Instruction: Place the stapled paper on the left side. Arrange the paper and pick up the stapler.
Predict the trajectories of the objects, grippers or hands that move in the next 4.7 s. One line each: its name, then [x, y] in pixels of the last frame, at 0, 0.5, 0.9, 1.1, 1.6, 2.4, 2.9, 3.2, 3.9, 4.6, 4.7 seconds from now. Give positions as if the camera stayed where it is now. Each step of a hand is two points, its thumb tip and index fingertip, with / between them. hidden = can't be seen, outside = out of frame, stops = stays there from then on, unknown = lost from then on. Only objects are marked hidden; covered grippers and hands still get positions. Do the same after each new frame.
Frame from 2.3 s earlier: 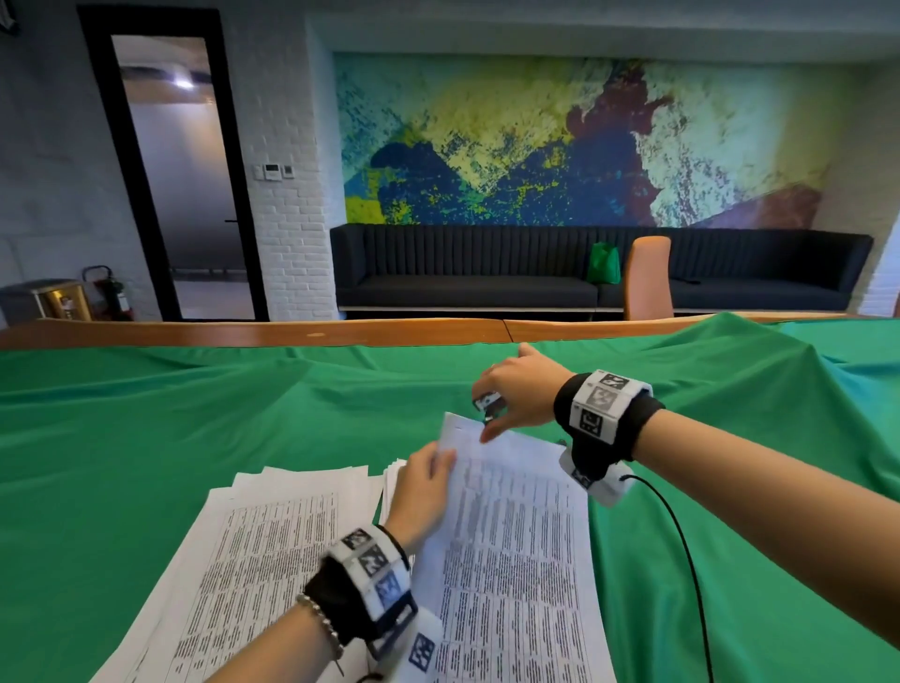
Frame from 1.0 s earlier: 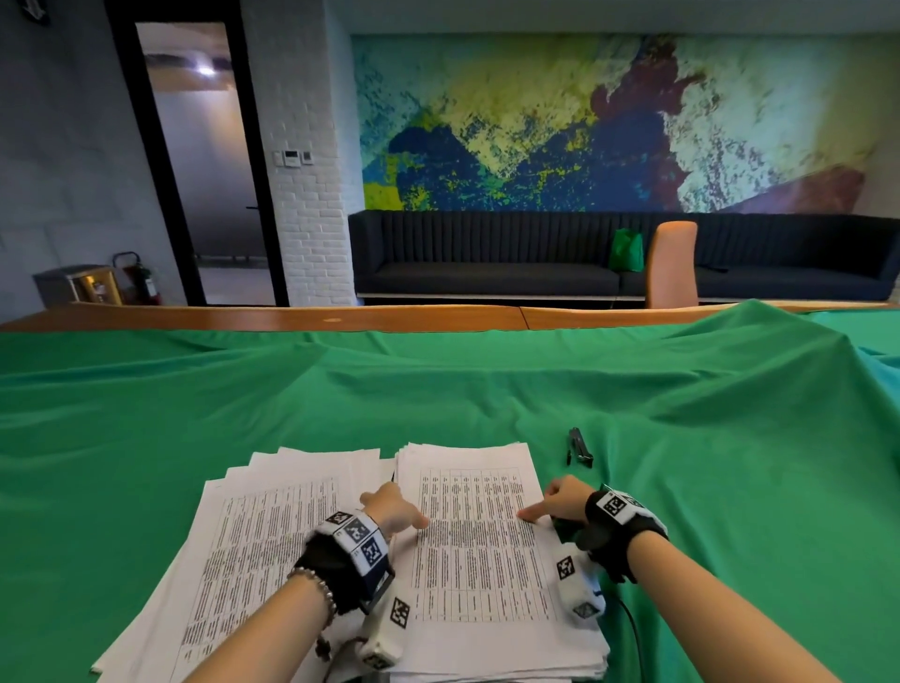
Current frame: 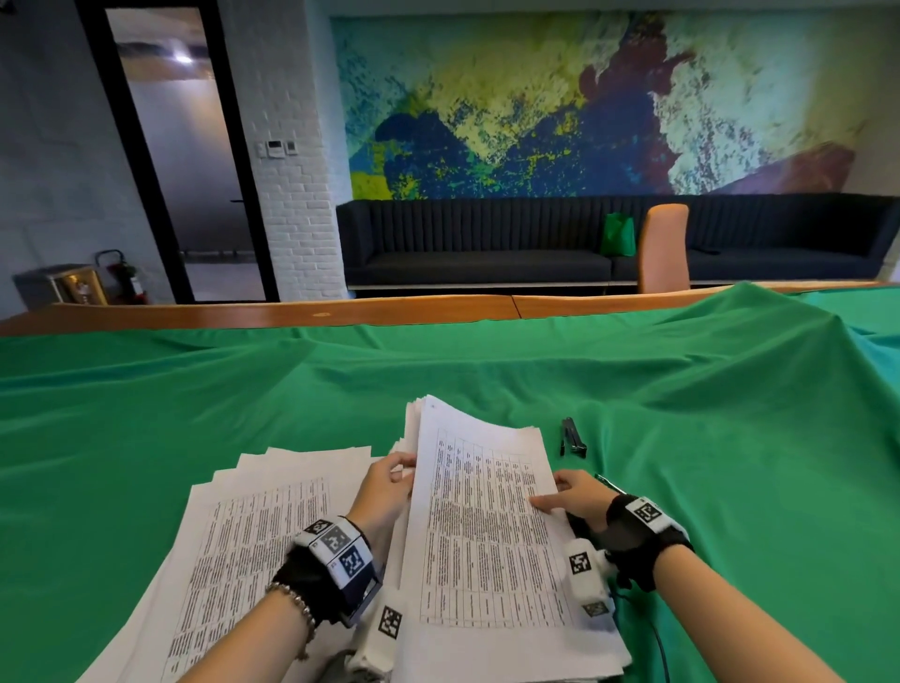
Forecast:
set of printed sheets: [492, 538] [505, 529] [509, 524] [507, 525] [508, 518] [507, 518] [502, 517] [488, 496] [484, 407] [513, 538] [513, 535]
left hand: [419, 468]/[426, 462] [426, 469]/[412, 454] [425, 466]/[421, 468] [426, 471]/[421, 469] [418, 445]/[429, 459] [428, 442]/[414, 413] [436, 436]/[411, 467] [442, 446]/[440, 437] [420, 378]/[416, 354] [410, 494]/[397, 499] [414, 494]/[402, 497]
right hand: [531, 505]/[535, 494] [545, 505]/[538, 478] [549, 484]/[541, 471] [544, 481]/[537, 470] [549, 476]/[544, 466] [547, 474]/[541, 465] [545, 474]/[539, 463] [532, 455]/[530, 445] [538, 393]/[543, 373] [558, 507]/[555, 503] [554, 508]/[554, 502]

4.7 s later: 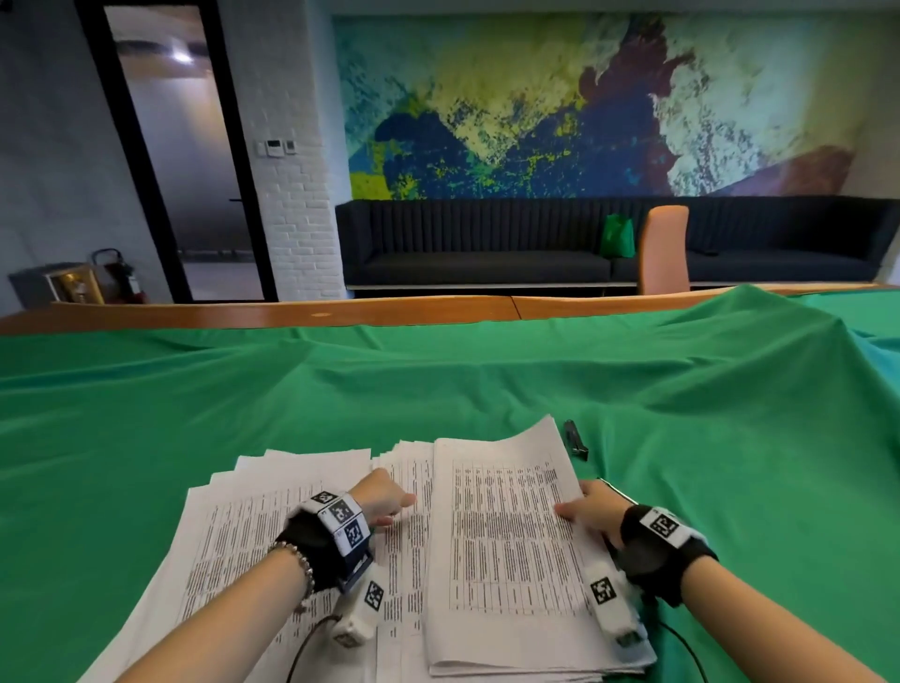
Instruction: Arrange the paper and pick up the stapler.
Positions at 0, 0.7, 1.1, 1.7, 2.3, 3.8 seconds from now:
set of printed sheets: [513, 539] [510, 542] [509, 537] [501, 539] [500, 540] [478, 421]
left hand: [414, 498]/[401, 501] [417, 498]/[423, 471] [424, 503]/[419, 496] [416, 509]/[403, 478] [424, 480]/[425, 493] [396, 340]/[408, 335]
right hand: [555, 512]/[555, 506] [553, 511]/[552, 503] [552, 498]/[549, 488] [546, 507]/[543, 499] [544, 506]/[543, 500] [541, 384]/[542, 367]

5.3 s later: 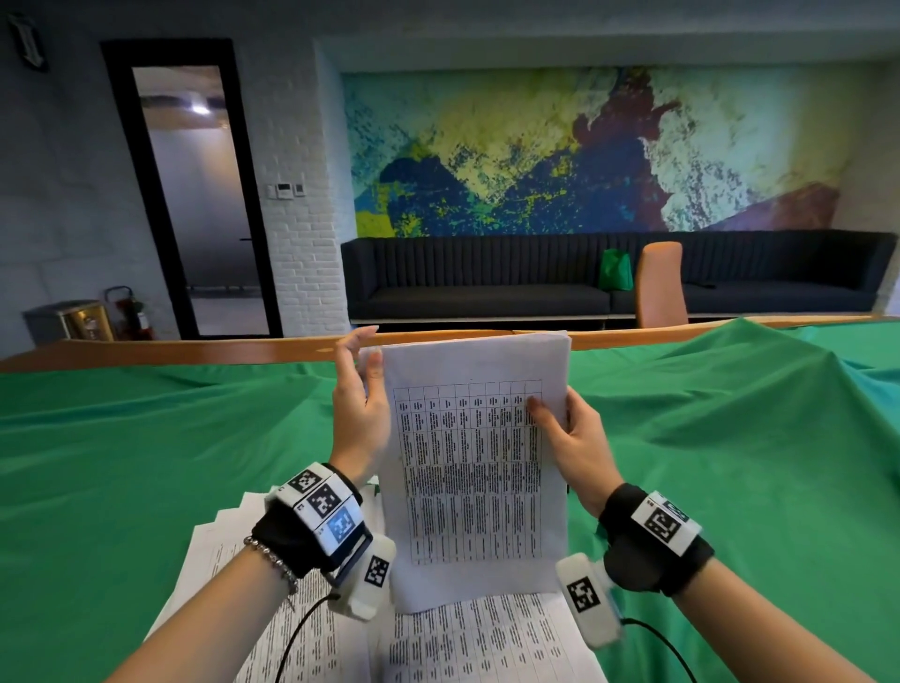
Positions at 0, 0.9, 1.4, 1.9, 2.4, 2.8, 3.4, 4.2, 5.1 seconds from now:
set of printed sheets: [471, 468] [475, 455] [475, 460] [472, 443] [473, 460] [473, 462] [473, 465] [502, 533] [499, 579]
left hand: [374, 347]/[381, 335] [390, 344]/[402, 343] [395, 372]/[375, 320] [384, 342]/[381, 320] [388, 355]/[391, 340] [388, 355]/[391, 344] [392, 363]/[408, 365] [414, 418]/[415, 396] [427, 460]/[432, 471]
right hand: [533, 401]/[530, 390] [525, 397]/[534, 372] [534, 415]/[536, 386] [535, 403]/[536, 391] [532, 420]/[532, 398] [533, 422]/[533, 397] [537, 418]/[535, 398] [552, 472]/[542, 457] [596, 538]/[622, 517]

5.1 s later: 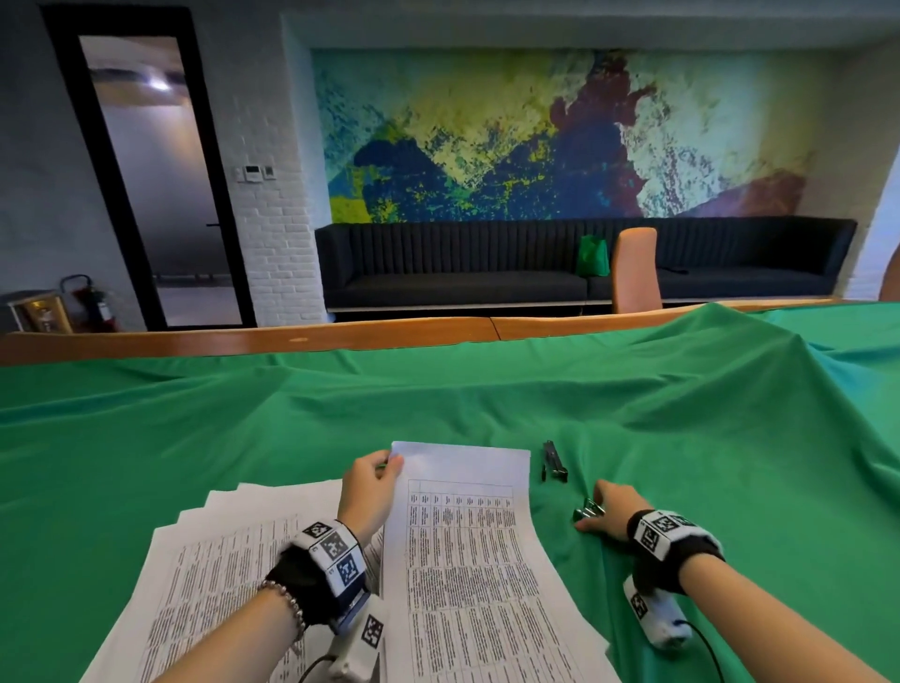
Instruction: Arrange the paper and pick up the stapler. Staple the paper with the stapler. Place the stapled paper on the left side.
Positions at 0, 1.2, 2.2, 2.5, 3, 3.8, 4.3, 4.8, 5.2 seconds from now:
small metal stapler: [589, 511] [478, 447] [474, 454] [472, 463] [473, 467] [473, 473] [481, 444] [551, 461] [548, 515]
set of printed sheets: [475, 570] [478, 580] [480, 589] [486, 587] [486, 590] [485, 592] [492, 581] [363, 520] [252, 600]
left hand: [400, 453]/[406, 463] [451, 461]/[458, 483] [465, 489]/[458, 499] [456, 488]/[458, 507] [466, 485]/[459, 509] [470, 488]/[467, 507] [468, 485]/[461, 506] [285, 425]/[289, 428] [169, 533]/[169, 534]
right hand: [572, 524]/[597, 502] [477, 484]/[474, 438] [477, 482]/[486, 454] [474, 492]/[480, 452] [484, 507]/[482, 453] [484, 483]/[493, 457] [485, 481]/[493, 434] [541, 424]/[554, 439] [538, 530]/[557, 498]

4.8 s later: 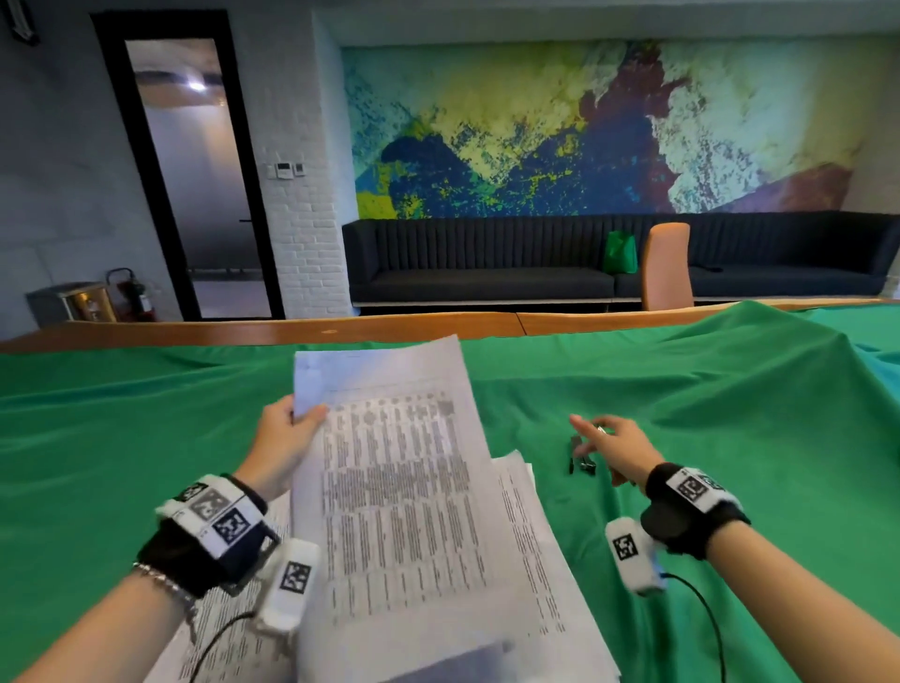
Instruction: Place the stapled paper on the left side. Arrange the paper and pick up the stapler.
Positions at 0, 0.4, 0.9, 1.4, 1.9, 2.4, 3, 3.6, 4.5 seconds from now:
small metal stapler: [584, 451] [581, 508] [573, 507] [602, 523] stops
set of printed sheets: [401, 500] [292, 574] [335, 495] [376, 402] [317, 489] [268, 577] [252, 581] stops
printed sheets marked H.R.: hidden hidden hidden [455, 557] [485, 546] [483, 556] [488, 559] [487, 560] [494, 559]
left hand: [325, 409]/[329, 412] [216, 507]/[215, 508] [259, 434]/[264, 433] [291, 383]/[298, 377] [235, 432]/[234, 435] [200, 500]/[202, 502] [407, 508]/[390, 512] [430, 523]/[419, 515] [452, 531]/[426, 507]
right hand: [572, 417]/[584, 432] [566, 521]/[585, 491] [576, 508]/[588, 493] [449, 504]/[436, 527] [522, 534]/[534, 489] [556, 560]/[564, 500] [539, 526]/[572, 529] [535, 534]/[555, 540] [536, 536]/[560, 541]

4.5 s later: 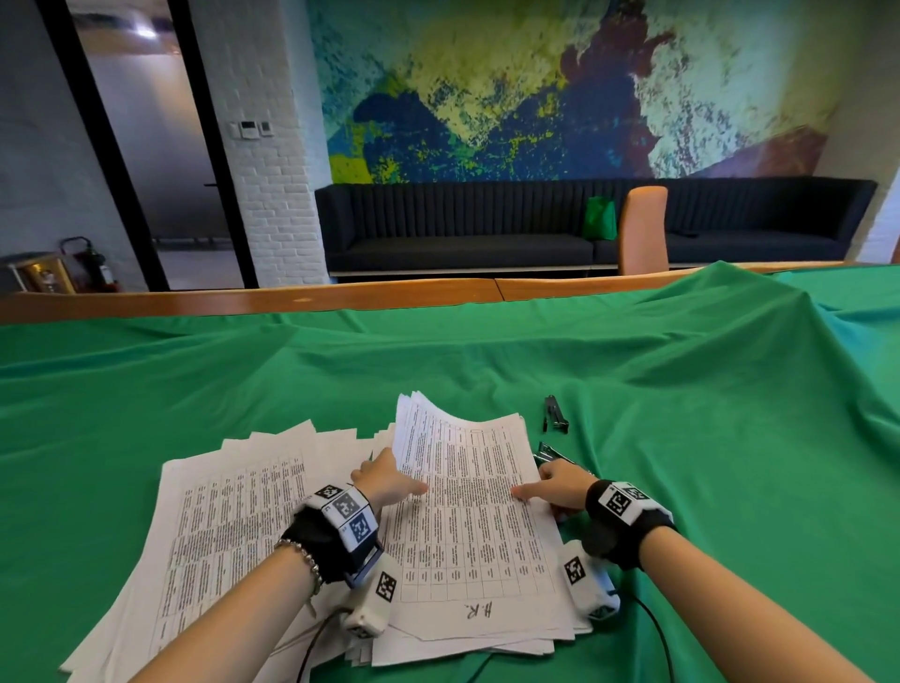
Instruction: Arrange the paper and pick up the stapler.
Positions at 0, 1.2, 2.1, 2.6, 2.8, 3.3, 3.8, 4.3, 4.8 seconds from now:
printed sheets marked H.R.: [471, 514] [472, 517] [487, 478] [486, 472] [490, 490] [518, 524] [500, 479] [480, 403] [479, 385]
left hand: [430, 490]/[405, 468] [413, 476]/[423, 467] [422, 429]/[426, 433] [416, 425]/[400, 410] [423, 436]/[434, 435] [420, 477]/[410, 472] [426, 432]/[401, 436] [413, 368]/[402, 354] [401, 349]/[392, 341]
right hand: [511, 491]/[533, 494] [523, 471]/[566, 449] [523, 450]/[528, 449] [526, 458]/[519, 452] [527, 475]/[524, 467] [564, 502]/[559, 485] [552, 450]/[551, 417] [531, 381]/[536, 352] [528, 376]/[535, 353]

